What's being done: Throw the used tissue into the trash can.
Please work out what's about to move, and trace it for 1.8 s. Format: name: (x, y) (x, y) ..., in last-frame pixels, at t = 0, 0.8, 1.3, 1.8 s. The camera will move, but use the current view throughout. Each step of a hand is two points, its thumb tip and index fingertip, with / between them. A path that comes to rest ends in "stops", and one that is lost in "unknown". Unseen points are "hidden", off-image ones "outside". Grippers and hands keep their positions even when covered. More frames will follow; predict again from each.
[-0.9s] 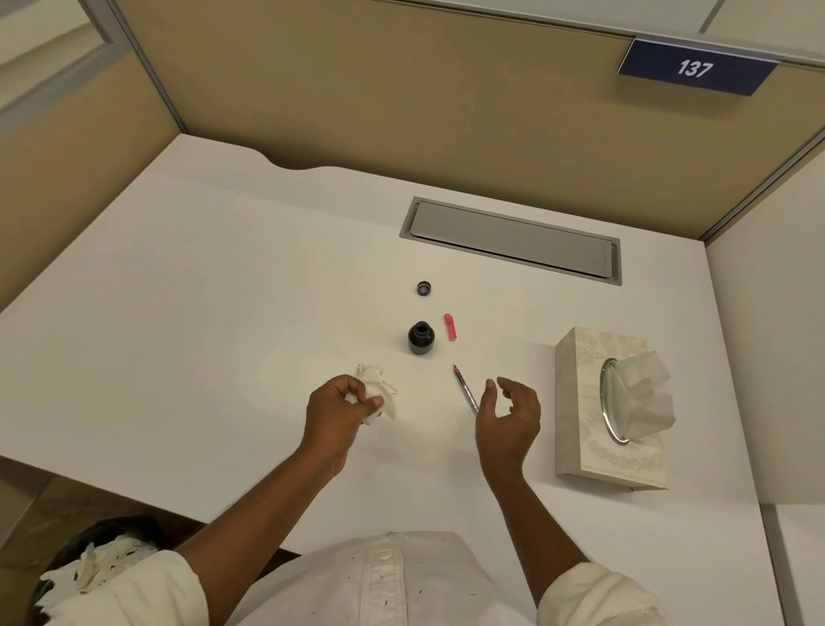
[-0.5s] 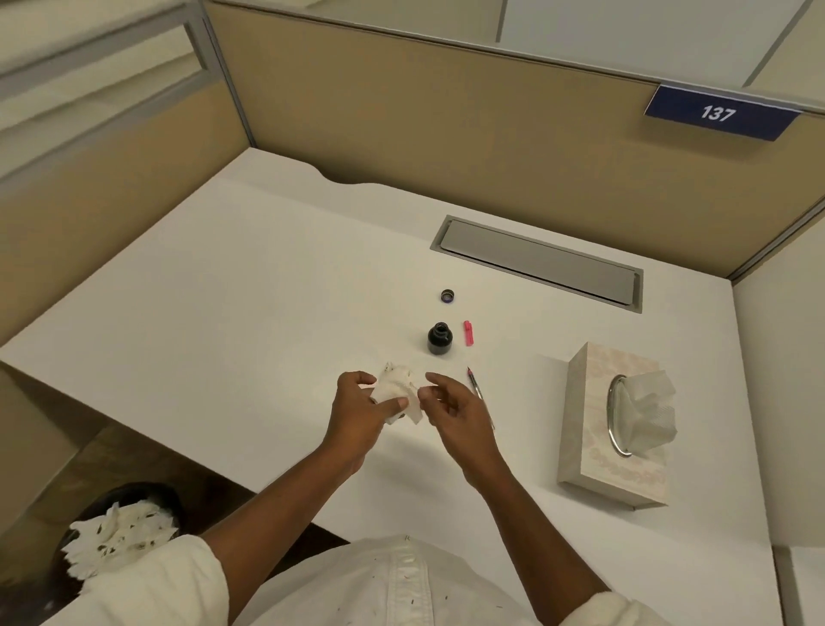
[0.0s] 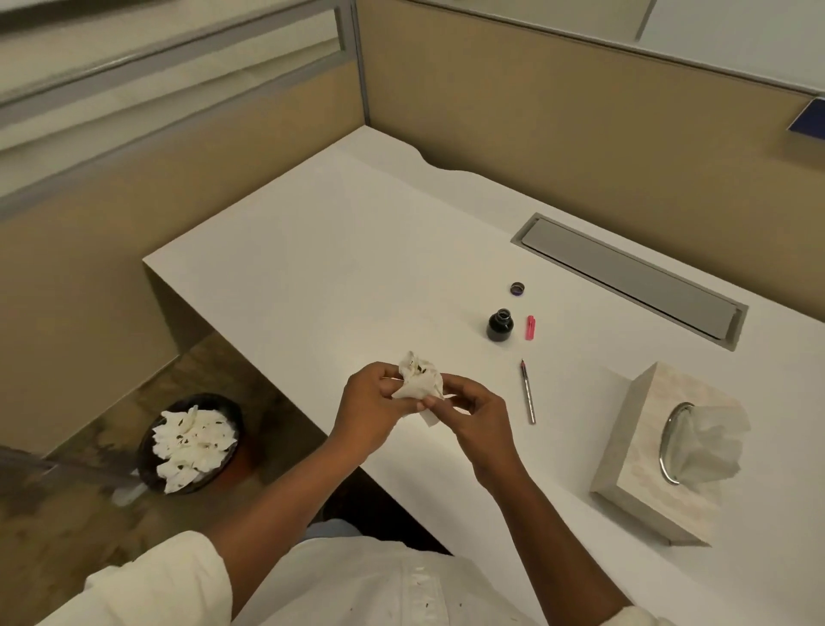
crumpled ink-stained white tissue: (419, 382) (256, 331) (147, 393) (175, 421)
left hand: (425, 404)/(409, 378) (250, 337)/(249, 327) (146, 388)/(144, 395) (178, 422)/(173, 426)
right hand: (424, 398)/(431, 377) (256, 342)/(252, 333) (150, 360)/(156, 353) (199, 419)/(198, 420)

